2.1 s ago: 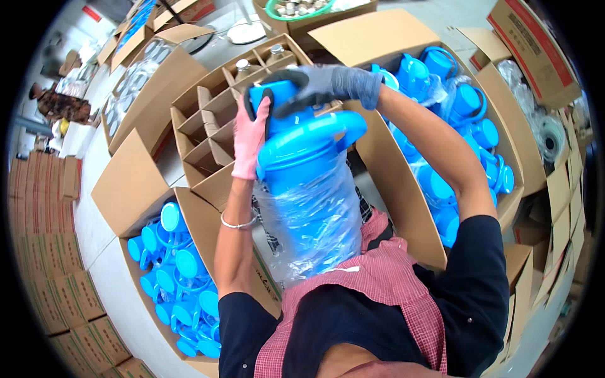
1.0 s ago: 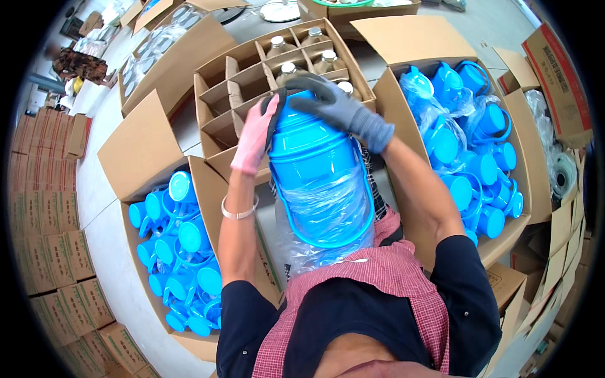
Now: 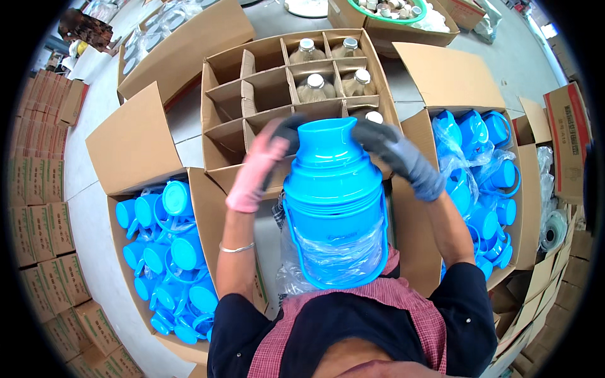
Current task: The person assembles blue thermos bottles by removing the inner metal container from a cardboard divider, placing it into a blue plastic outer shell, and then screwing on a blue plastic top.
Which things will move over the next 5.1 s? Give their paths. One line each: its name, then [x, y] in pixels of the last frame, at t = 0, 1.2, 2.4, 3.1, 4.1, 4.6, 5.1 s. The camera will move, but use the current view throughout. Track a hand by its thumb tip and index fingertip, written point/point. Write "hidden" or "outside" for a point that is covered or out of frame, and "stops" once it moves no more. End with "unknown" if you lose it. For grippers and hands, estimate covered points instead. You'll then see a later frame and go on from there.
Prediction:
blue thermos top with spout: [329, 156] [257, 107] [358, 16] [339, 23] [232, 8] [266, 31] [303, 107]
silver thermos inner container: [315, 89] [341, 23] [350, 29] [331, 30] [315, 54] [297, 108] [312, 162]
left hand: [291, 145]/[300, 123] [242, 125]/[233, 121] [371, 35]/outside [354, 46]/outside [169, 16]/[188, 1] [220, 21]/[236, 12] [268, 82]/[284, 80]
right hand: [348, 146]/[341, 127] outside [370, 67]/[370, 58] [361, 69]/[356, 57] [353, 96]/[352, 49] [348, 117]/[339, 119] [352, 167]/[349, 154]

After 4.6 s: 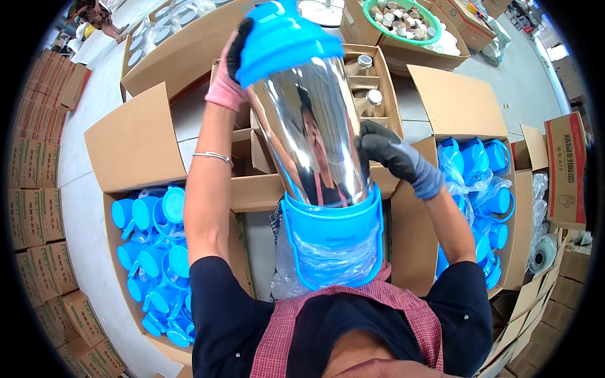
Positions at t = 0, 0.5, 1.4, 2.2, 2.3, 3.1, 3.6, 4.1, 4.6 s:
blue thermos shell in plastic wrap: [333, 241] [330, 246] [339, 241] [352, 258] [353, 273] [351, 301] [337, 322] [349, 310] [331, 316]
blue thermos top with spout: [285, 45] [317, 130] [333, 167] [361, 235] [361, 279] [399, 245] [397, 274] [393, 259] [374, 292]
silver thermos inner container: [312, 132] [322, 185] hidden [372, 203] hidden hidden hidden hidden hidden
left hand: [239, 29]/[256, 20] [285, 102]/[299, 98] [314, 145]/[326, 133] [339, 194]/[355, 191] [348, 206]/[367, 207] [376, 312]/[370, 279] [336, 308]/[345, 296] [354, 308]/[355, 289] [302, 306]/[304, 273]
right hand: [362, 146]/[352, 146] [361, 196]/[358, 181] [392, 151]/[388, 125] [385, 234]/[364, 168] [388, 274]/[348, 210] [410, 236]/[406, 181] [428, 267]/[413, 216] [407, 247]/[397, 205] [393, 293]/[367, 240]

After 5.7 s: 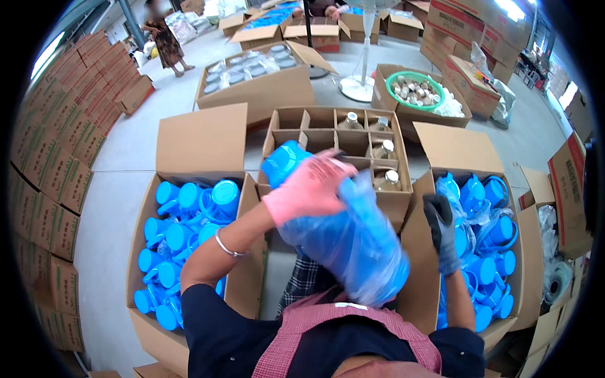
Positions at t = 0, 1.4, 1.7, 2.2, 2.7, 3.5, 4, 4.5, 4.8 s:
blue thermos shell in plastic wrap: [348, 241] [362, 206] [379, 207] [395, 177] [483, 246] [499, 241] [470, 246] stops
blue thermos top with spout: [288, 165] [437, 214] [451, 204] [453, 135] [508, 236] [523, 225] [477, 237] stops
silver thermos inner container: hidden hidden hidden hidden [511, 240] [537, 222] [482, 238] stops
blue thermos shell in plastic wrap: [485, 237] [485, 237] [485, 237] [485, 237] [485, 237] [485, 237] [485, 237] [491, 236] [516, 219]
blue thermos cup lid: [501, 230] [501, 230] [501, 230] [501, 230] hidden hidden [504, 233] [505, 236] [556, 194]
blue thermos top with spout: hidden hidden hidden [508, 232] hidden hidden hidden [498, 233] [540, 204]
left hand: [345, 200]/[352, 183] [313, 164]/[315, 161] [319, 193]/[314, 181] [356, 187]/[363, 174] [477, 246]/[485, 245] [426, 240]/[430, 223] [446, 274]/[455, 255] [449, 273]/[458, 263] [470, 238]/[470, 220]
right hand: [421, 208]/[421, 197] [433, 229]/[433, 203] [432, 228]/[436, 197] [428, 243]/[457, 210] [495, 241]/[525, 222] [522, 228]/[529, 207] [485, 232]/[496, 220] [491, 223]/[501, 220] [541, 191]/[550, 185]

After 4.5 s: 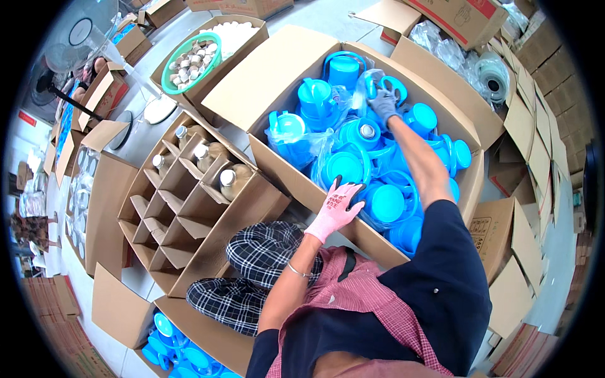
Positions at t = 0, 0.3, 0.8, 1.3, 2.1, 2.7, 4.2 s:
blue thermos shell in plastic wrap: [375, 106] [386, 86] [242, 234] [246, 299] [236, 311] [229, 313] [151, 272]
blue thermos cup lid: [390, 90] [417, 15] [133, 41] [178, 227] [270, 139] [274, 130] [274, 130]
blue thermos top with spout: [381, 97] [403, 43] [194, 125] [203, 254] [188, 264] [192, 261] [152, 243]
left hand: [362, 205]/[362, 186] [344, 168]/[327, 146] [164, 214]/[163, 199] [160, 243]/[170, 222] [161, 260]/[162, 238] [164, 259]/[174, 236] [156, 258]/[139, 229]
right hand: [363, 97]/[371, 84] [392, 31]/[398, 14] unknown

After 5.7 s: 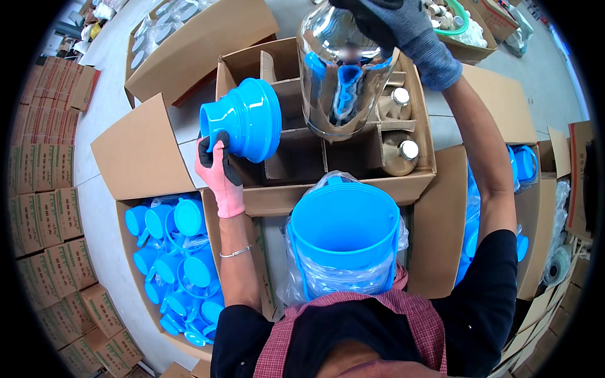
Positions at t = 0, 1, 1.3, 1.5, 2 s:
blue thermos top with spout: [243, 120] [331, 26] [326, 29] [320, 37] [308, 49]
silver thermos inner container: [342, 76] [332, 97] [329, 105] [327, 116] [325, 123]
left hand: [215, 141]/[217, 136] [347, 46]/outside [342, 55]/outside [337, 66]/outside [327, 70]/[254, 5]
right hand: outside [349, 66]/[347, 44] [343, 80]/[339, 60] [341, 81]/[336, 65] [340, 80]/[333, 69]

